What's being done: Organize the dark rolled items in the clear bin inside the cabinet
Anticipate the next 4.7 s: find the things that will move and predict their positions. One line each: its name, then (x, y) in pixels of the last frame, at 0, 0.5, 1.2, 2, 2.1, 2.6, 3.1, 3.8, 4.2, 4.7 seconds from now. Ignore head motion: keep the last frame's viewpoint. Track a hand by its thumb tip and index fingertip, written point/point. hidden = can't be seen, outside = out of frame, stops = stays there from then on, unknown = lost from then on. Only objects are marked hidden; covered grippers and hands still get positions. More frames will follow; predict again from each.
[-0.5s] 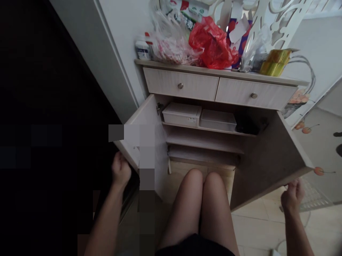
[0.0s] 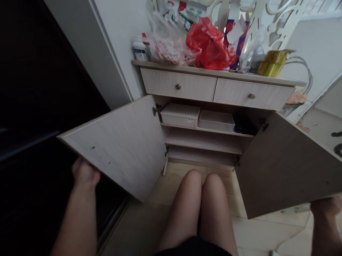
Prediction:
light wood cabinet door: (275, 163) (286, 164) stops
clear plastic bin: (216, 120) (216, 120) (218, 121) (209, 169) stops
dark patterned folded umbrella: hidden hidden hidden hidden hidden hidden hidden (214, 157) (209, 162) (208, 160)
left hand: (93, 147)/(99, 146) (194, 120)/(192, 114) (204, 119)/(204, 122) (188, 176)/(190, 176) (189, 178)/(190, 178) (188, 164)/(189, 159) (185, 164)/(183, 161) (186, 164)/(187, 159) stops

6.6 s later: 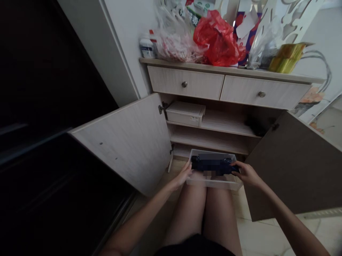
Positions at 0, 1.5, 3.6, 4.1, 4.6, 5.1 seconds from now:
clear plastic bin: (213, 171) (214, 170) (212, 169) (213, 169) (213, 168) (232, 156)
white box: (185, 114) (185, 114) (186, 113) (198, 117) (199, 118) (183, 126)
black patterned folded umbrella: (256, 126) (244, 127) (213, 174) (217, 174) (217, 174) hidden
left hand: (191, 163)/(190, 157) (191, 162)/(189, 157) (193, 118)/(195, 113) (207, 118)/(208, 113) (182, 113)/(183, 118) (160, 121)/(163, 124)
right hand: (232, 172)/(230, 167) (251, 133)/(253, 132) (237, 168)/(230, 165) (237, 167)/(229, 165) (236, 167)/(229, 165) (255, 161)/(251, 158)

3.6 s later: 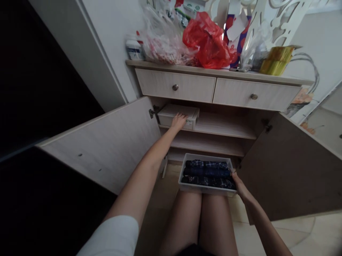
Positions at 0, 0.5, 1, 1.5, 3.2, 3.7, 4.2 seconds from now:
clear plastic bin: (208, 175) (208, 175) (208, 174) (228, 161) hidden hidden hidden
white box: (179, 117) (192, 121) (193, 121) (176, 131) (204, 132) (207, 124) (207, 124)
left hand: (186, 122)/(188, 117) (201, 122)/(202, 117) (175, 117)/(176, 122) (152, 126)/(155, 130) (182, 128)/(181, 131) (188, 119)/(187, 123) (191, 130)/(187, 127)
right hand: (233, 173)/(226, 170) (232, 172)/(225, 170) (232, 172)/(225, 170) (251, 165)/(246, 161) unknown

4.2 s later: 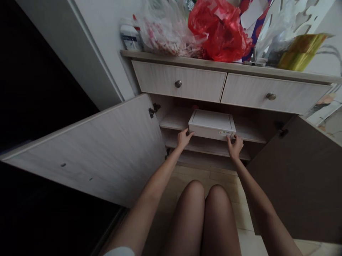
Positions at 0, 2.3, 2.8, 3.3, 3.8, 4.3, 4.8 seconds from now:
light wood cabinet door: (104, 153) (104, 153) (104, 153) (131, 159) (177, 142) (181, 136) (181, 134)
light wood cabinet door: (304, 178) (304, 178) (304, 178) (285, 173) (253, 150) (248, 145) (248, 142)
white box: (212, 125) (213, 116) (213, 116) (213, 116) (213, 116) hidden hidden
left hand: (194, 132)/(190, 128) (182, 123)/(184, 126) unknown
right hand: (229, 135)/(232, 134) (240, 139)/(241, 138) unknown

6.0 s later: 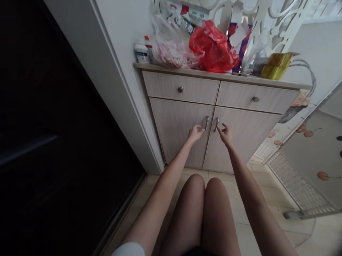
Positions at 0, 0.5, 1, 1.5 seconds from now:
left hand: (205, 130)/(202, 128) (196, 135)/(198, 127) (204, 132)/(205, 126) (206, 128)/(207, 127)
right hand: (217, 127)/(220, 125) (226, 137)/(226, 125) (220, 132)/(221, 126) (216, 127)/(215, 128)

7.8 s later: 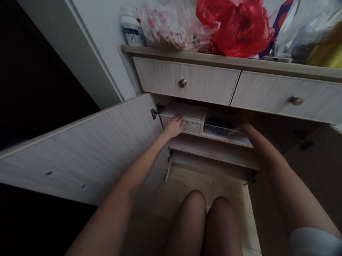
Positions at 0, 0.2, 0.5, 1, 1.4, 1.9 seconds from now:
right hand: (226, 132)/(227, 123) (225, 127)/(227, 121) (225, 130)/(224, 123) (229, 130)/(226, 116) (255, 125)/(270, 109) (252, 130)/(269, 128)

